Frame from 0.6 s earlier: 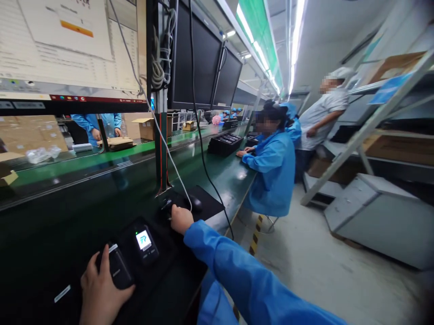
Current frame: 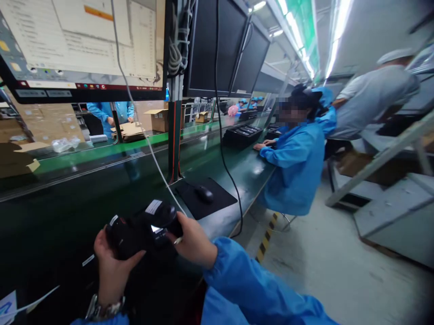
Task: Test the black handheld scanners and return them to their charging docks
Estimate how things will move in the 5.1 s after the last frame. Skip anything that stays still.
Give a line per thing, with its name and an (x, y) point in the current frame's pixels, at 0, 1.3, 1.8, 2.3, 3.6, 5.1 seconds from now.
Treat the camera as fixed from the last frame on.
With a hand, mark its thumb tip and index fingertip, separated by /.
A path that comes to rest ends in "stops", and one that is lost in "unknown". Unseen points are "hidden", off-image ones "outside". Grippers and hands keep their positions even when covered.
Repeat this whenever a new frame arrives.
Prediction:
black handheld device with white label: (122, 237) (125, 242) (126, 241) (121, 240) hidden (124, 253)
black barcode scanner with white sticker: (165, 217) (152, 221) (148, 211) (148, 211) (178, 215) (178, 215)
white USB cable: (148, 144) (148, 144) (148, 144) (148, 144) (161, 157) (137, 156)
left hand: (141, 245)/(104, 228) (117, 239)/(113, 234) (110, 245)/(124, 233) (111, 243)/(125, 231) unknown
right hand: (170, 233)/(168, 218) (155, 240)/(152, 225) (146, 230)/(144, 220) (144, 224)/(147, 224) (150, 233)/(148, 237) (124, 237)/(123, 242)

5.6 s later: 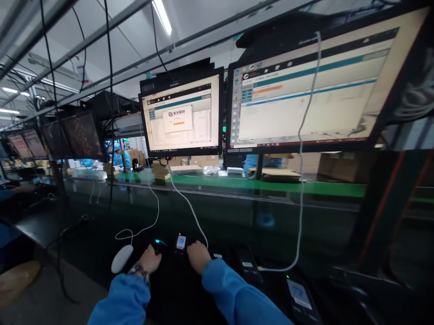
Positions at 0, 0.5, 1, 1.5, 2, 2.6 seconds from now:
black barcode scanner with blue light: (157, 247) (158, 240) (213, 247) (216, 243) (159, 244) (158, 253)
black handheld device with lit screen: (180, 246) (180, 264) stops
white USB cable: (189, 204) (197, 212) (235, 194) (228, 193) (209, 199) (217, 201)
left hand: (158, 254)/(156, 249) (164, 241)/(164, 246) (215, 249)/(215, 255) (215, 246)/(215, 253) (160, 242)/(157, 245) (229, 281)/(213, 269)
right hand: (192, 251)/(191, 255) (190, 267)/(196, 267) (231, 232)/(231, 234) (231, 237)/(231, 240) (222, 241)/(217, 241) (226, 248)/(218, 243)

